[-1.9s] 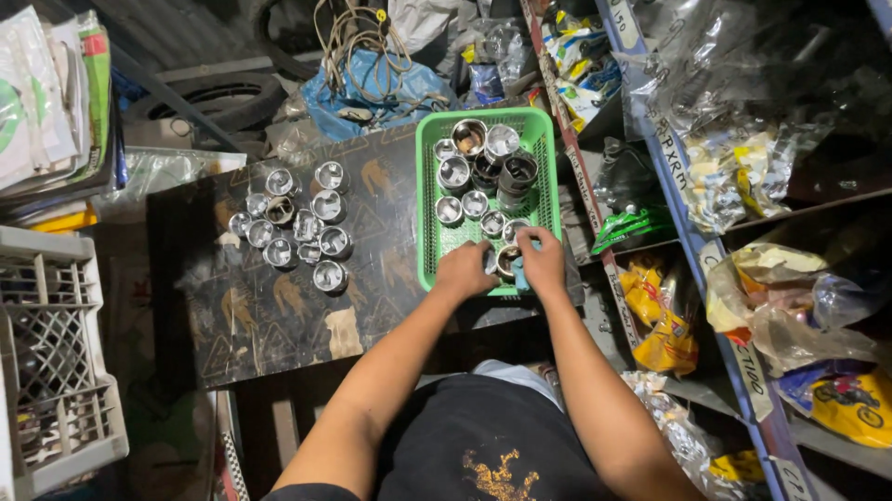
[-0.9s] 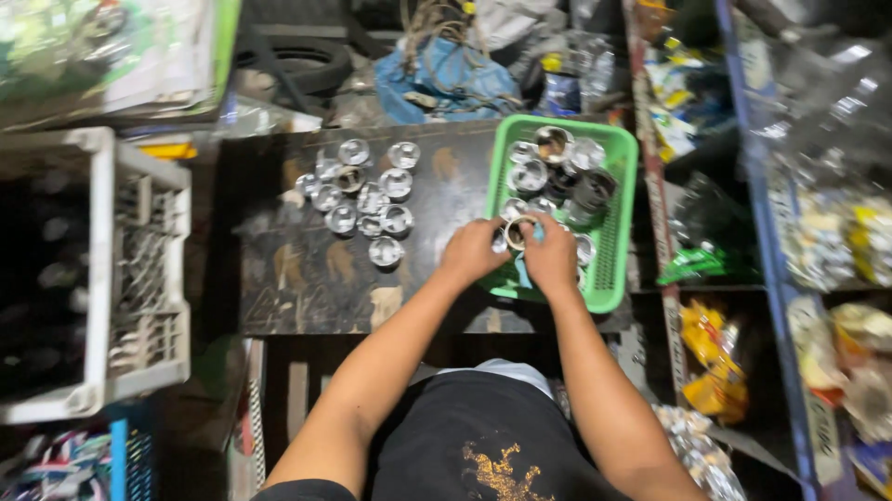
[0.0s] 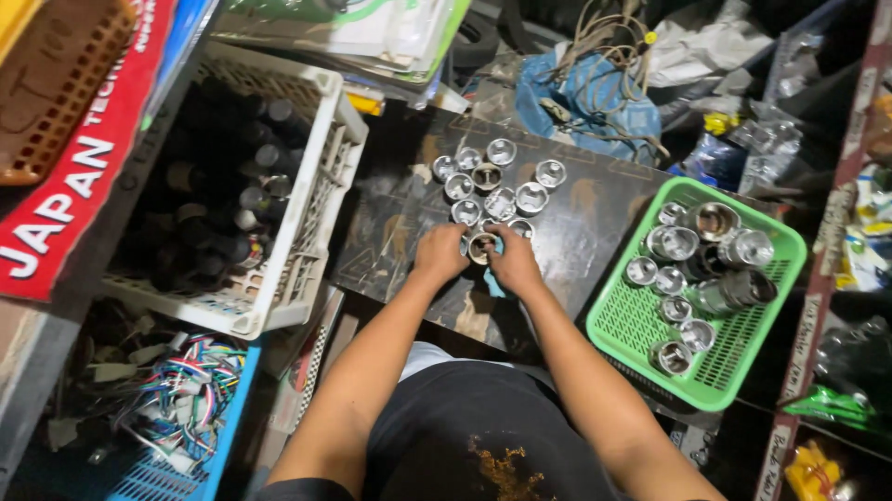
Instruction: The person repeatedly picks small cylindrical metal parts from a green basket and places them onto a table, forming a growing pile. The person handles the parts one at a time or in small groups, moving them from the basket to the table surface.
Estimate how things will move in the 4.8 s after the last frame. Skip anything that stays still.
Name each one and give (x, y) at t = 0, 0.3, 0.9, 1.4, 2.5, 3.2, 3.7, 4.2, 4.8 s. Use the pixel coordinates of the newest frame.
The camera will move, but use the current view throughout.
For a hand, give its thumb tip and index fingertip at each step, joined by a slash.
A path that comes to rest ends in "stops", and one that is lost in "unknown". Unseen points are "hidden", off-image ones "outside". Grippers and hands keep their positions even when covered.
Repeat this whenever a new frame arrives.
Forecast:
small blue cloth: (493, 280) (476, 282) (472, 272) (486, 269) (498, 246) (484, 247) (495, 244) (513, 257) (531, 265)
brown-stained piston: (484, 248) (463, 253) (460, 255) (462, 254) (486, 246) (474, 241) (485, 235) (488, 236) (502, 214)
small silver piston: hidden hidden hidden (448, 239) hidden (465, 219) stops
small silver piston: (464, 245) (453, 243) (449, 242) hidden hidden hidden (462, 232) (473, 257) (491, 244)
left hand: (463, 254)/(467, 234) (444, 241)/(455, 232) (442, 237)/(455, 229) (444, 237)/(440, 207) (479, 225)/(460, 198) (466, 226)/(450, 200) (468, 242)/(460, 218) (475, 270)/(479, 243) (500, 259)/(489, 232)
right hand: (488, 247)/(485, 231) (466, 252)/(464, 239) (465, 254)/(467, 238) (474, 239)/(477, 233) (499, 257)/(498, 240) (466, 254)/(488, 241) (479, 250)/(498, 237) (504, 260)/(510, 250) (520, 265)/(524, 255)

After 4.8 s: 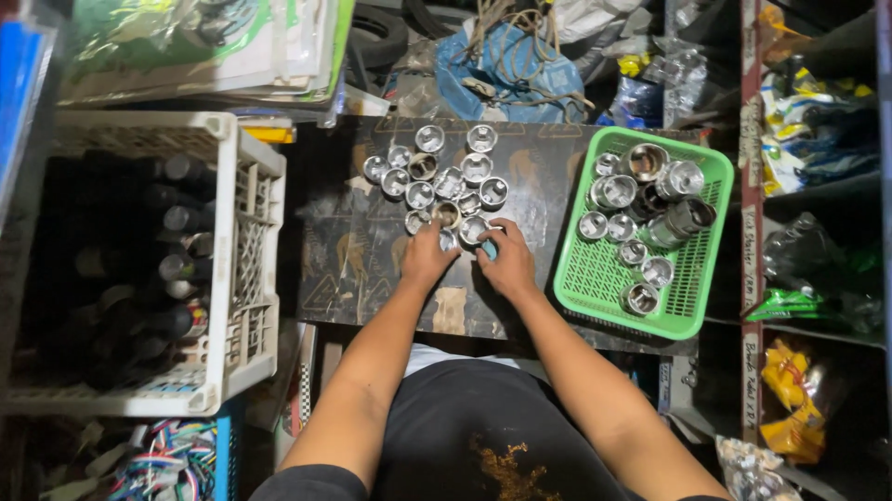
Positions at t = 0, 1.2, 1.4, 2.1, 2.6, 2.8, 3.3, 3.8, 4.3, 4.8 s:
small blue cloth: (488, 250) (641, 330) (639, 332) (643, 328) (649, 331) (650, 332) (656, 332) (650, 329) (652, 327) (657, 305)
silver piston: (592, 225) (592, 225) (592, 225) (592, 225) (592, 225) (603, 224) (593, 241) (590, 248) (587, 254) hidden
small silver piston: (631, 252) (631, 252) (631, 252) (626, 252) (622, 251) (626, 258) (618, 270) (615, 275) (608, 283) (626, 264)
silver piston: (656, 271) (656, 271) (656, 271) (660, 271) (662, 271) (662, 272) (664, 271) (651, 267) (657, 271) (669, 258)
silver piston with pin: (640, 298) (644, 298) (645, 298) (648, 299) (649, 300) (650, 303) (653, 303) (641, 298) (645, 300) (642, 271)
left hand: (458, 252)/(441, 228) (620, 270)/(625, 249) (612, 274)/(624, 260) (692, 277)/(717, 260) (606, 277)/(618, 258) (612, 268)/(621, 263) (609, 267)/(612, 271) (606, 273)/(604, 273) (598, 282)/(600, 280) (614, 271)/(620, 272)
right hand: (477, 253)/(479, 242) (642, 295)/(653, 281) (644, 298)/(651, 283) (660, 297)/(655, 287) (652, 299)/(653, 286) (651, 300)/(652, 287) (655, 297)/(654, 287) (651, 300)/(647, 284) (660, 301)/(648, 286) (655, 279)/(665, 269)

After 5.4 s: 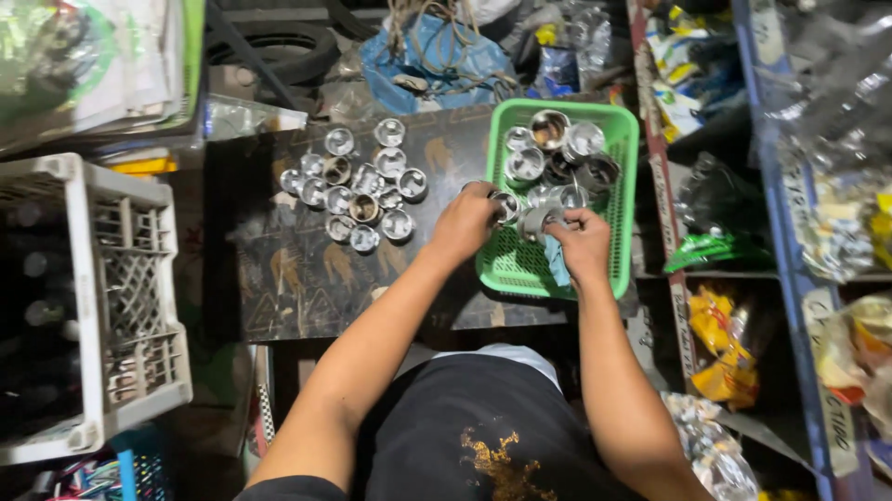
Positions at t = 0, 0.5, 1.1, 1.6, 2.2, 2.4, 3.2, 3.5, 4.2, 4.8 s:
small blue cloth: (555, 259) (483, 259) (479, 254) (472, 249) (477, 243) (516, 247) (586, 249) (592, 242) (583, 246) (461, 268)
small silver piston: (503, 209) (432, 214) (439, 245) (431, 248) hidden hidden (427, 244) stops
silver piston: (548, 203) (468, 200) (461, 204) (460, 196) (448, 196) stops
silver piston with pin: (535, 224) (456, 236) (464, 236) (456, 227) stops
small silver piston: (549, 205) (549, 205) (549, 205) (549, 205) (549, 205) (549, 205) (549, 228) (540, 237) (526, 226) (408, 239)
dark sooty piston: (598, 173) (598, 173) (598, 173) (598, 173) (598, 173) (598, 173) (598, 173) (605, 187) (595, 189) (444, 214)
left hand: (495, 227)/(498, 217) (421, 226)/(427, 219) (433, 239)/(432, 240) (420, 259)/(424, 247) (439, 214)/(440, 211) (458, 208)/(461, 203) (547, 242)/(563, 211) (543, 253)/(551, 224) (544, 240)/(536, 208) (410, 258)/(394, 228)
right hand: (546, 228)/(559, 217) (466, 229)/(466, 217) (473, 224)/(469, 218) (468, 214)/(464, 208) (474, 201)/(471, 195) (518, 209)/(536, 188) (577, 217)/(623, 196) (582, 207)/(623, 189) (572, 210)/(616, 190) (425, 248)/(452, 209)

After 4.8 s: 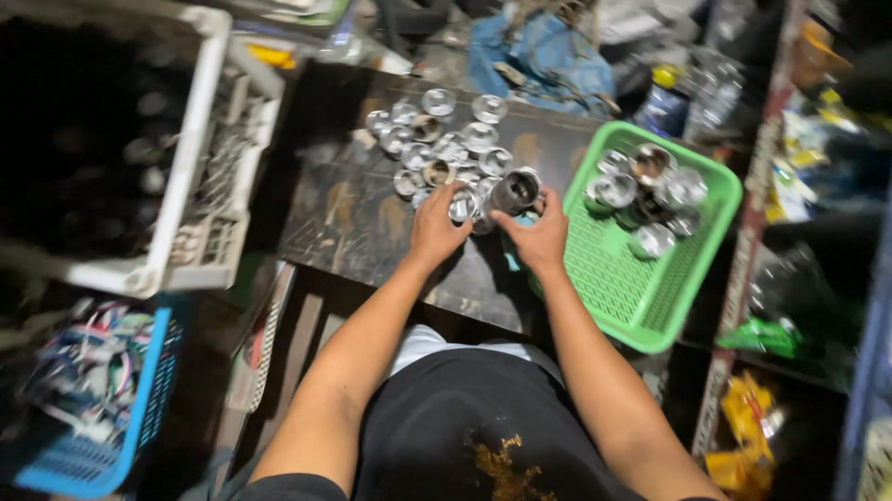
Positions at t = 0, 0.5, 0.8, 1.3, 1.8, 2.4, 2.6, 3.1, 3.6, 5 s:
small blue cloth: (516, 248) (449, 246) (449, 249) (460, 259) (482, 244) (512, 198) (521, 189) (529, 184) (530, 184) (613, 272)
small silver piston: (463, 205) (409, 218) (410, 221) (421, 217) (428, 215) (435, 213) stops
dark sooty piston: (519, 191) (433, 211) (434, 213) (451, 200) (476, 191) (515, 142) (523, 135) (532, 140) (533, 135) (517, 142)
large silver piston: (613, 191) (613, 191) (613, 191) (613, 191) (613, 191) (613, 191) (613, 191) (613, 191) (613, 191) (628, 214)
left hand: (467, 221)/(464, 186) (411, 231)/(416, 201) (412, 236)/(416, 207) (431, 231)/(423, 197) (482, 211)/(473, 173) (515, 157)/(519, 119) (522, 147)/(528, 113) (533, 151)/(533, 122) (528, 145)/(533, 120) (588, 237)/(590, 208)
right hand: (490, 216)/(529, 189) (425, 238)/(449, 204) (430, 237)/(449, 205) (438, 228)/(465, 197) (480, 212)/(494, 178) (521, 162)/(533, 141) (526, 153)/(541, 128) (534, 149)/(547, 130) (540, 146)/(561, 126) (615, 232)/(627, 234)

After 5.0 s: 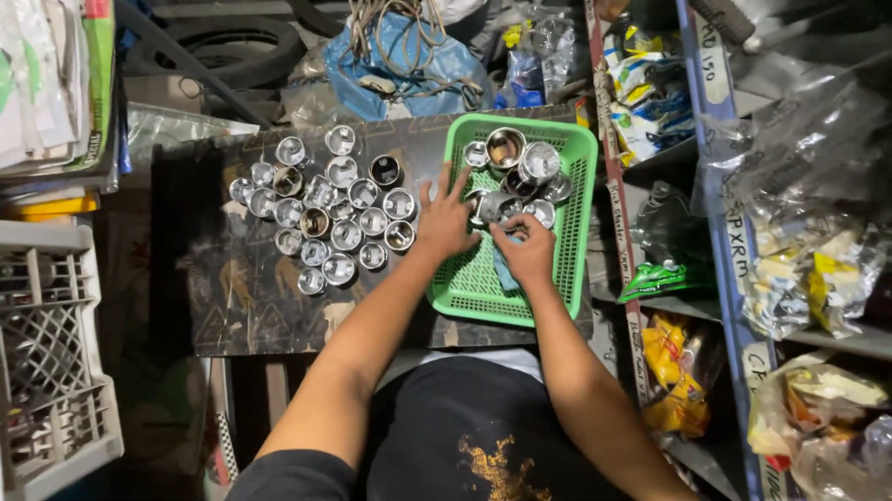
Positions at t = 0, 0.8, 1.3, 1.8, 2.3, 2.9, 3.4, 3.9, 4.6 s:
small blue cloth: (506, 267) (443, 258) (324, 297) (341, 293) (357, 289) (521, 262) (523, 261) (483, 245) (331, 268)
large silver piston: (498, 207) (448, 190) (280, 247) (262, 265) (266, 266) stops
large silver piston with pin: (477, 207) (398, 195) (237, 261) (226, 281) (241, 283) stops
black-stained piston: (517, 184) (517, 184) (517, 184) (517, 184) (517, 184) (517, 184) (484, 204) (446, 194) (267, 236)
large silver piston: (539, 161) (539, 161) (539, 161) (539, 161) (539, 161) (539, 161) (520, 196) (490, 180) (298, 215)
left hand: (476, 238)/(469, 209) (411, 216)/(393, 215) (254, 276)/(239, 276) (242, 294)/(231, 293) (273, 236)/(272, 244) (488, 213)/(502, 178) (491, 225)/(481, 203) (456, 216)/(435, 175) (280, 244)/(251, 222)
right hand: (493, 228)/(506, 226) (435, 216)/(450, 216) (279, 271)/(290, 260) (264, 278)/(270, 274) (324, 246)/(322, 241) (522, 214)/(552, 170) (512, 222)/(524, 218) (476, 204)/(491, 204) (302, 232)/(307, 224)

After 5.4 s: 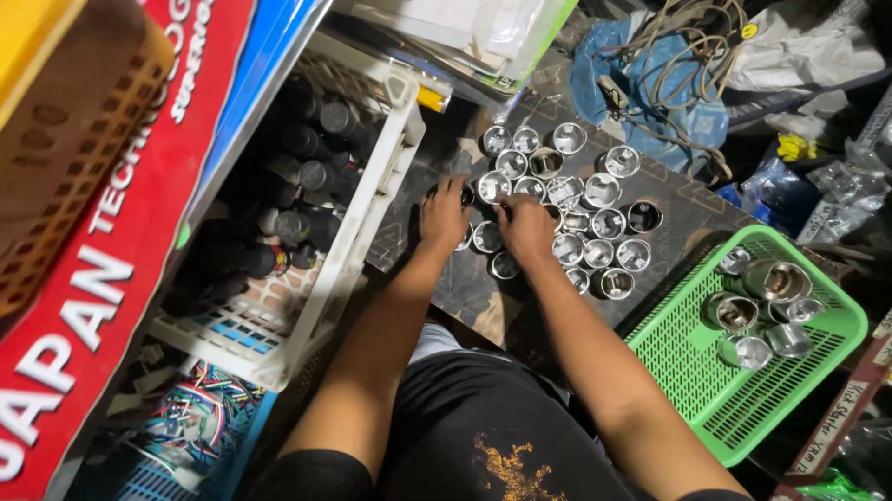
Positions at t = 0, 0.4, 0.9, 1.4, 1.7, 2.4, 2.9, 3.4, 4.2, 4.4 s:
small blue cloth: hidden hidden (659, 324) (682, 401) (679, 404) (692, 354) (566, 353) (541, 351) (507, 349) (533, 348)
piston with brown interior: (733, 312) (733, 312) (733, 312) (727, 316) (712, 304) (708, 282) (543, 269) (469, 288) (474, 280) (475, 278)
silver piston: (747, 352) (747, 352) (747, 352) (731, 347) (727, 351) (722, 306) (579, 300) (520, 310) (514, 303) (544, 287)
left hand: (469, 210)/(465, 181) (476, 202)/(468, 179) (637, 248)/(648, 242) (704, 336)/(719, 323) (693, 321)/(711, 315) (708, 313)/(706, 300) (543, 295)/(548, 286) (466, 308)/(471, 301) (502, 290)/(500, 285) (538, 290)/(538, 286)
right hand: (498, 210)/(496, 202) (512, 217)/(512, 209) (692, 290)/(700, 284) (709, 365)/(727, 355) (701, 364)/(720, 348) (710, 324)/(717, 320) (570, 319)/(575, 313) (513, 326)/(515, 322) (512, 319)/(512, 310) (542, 317)/(544, 307)

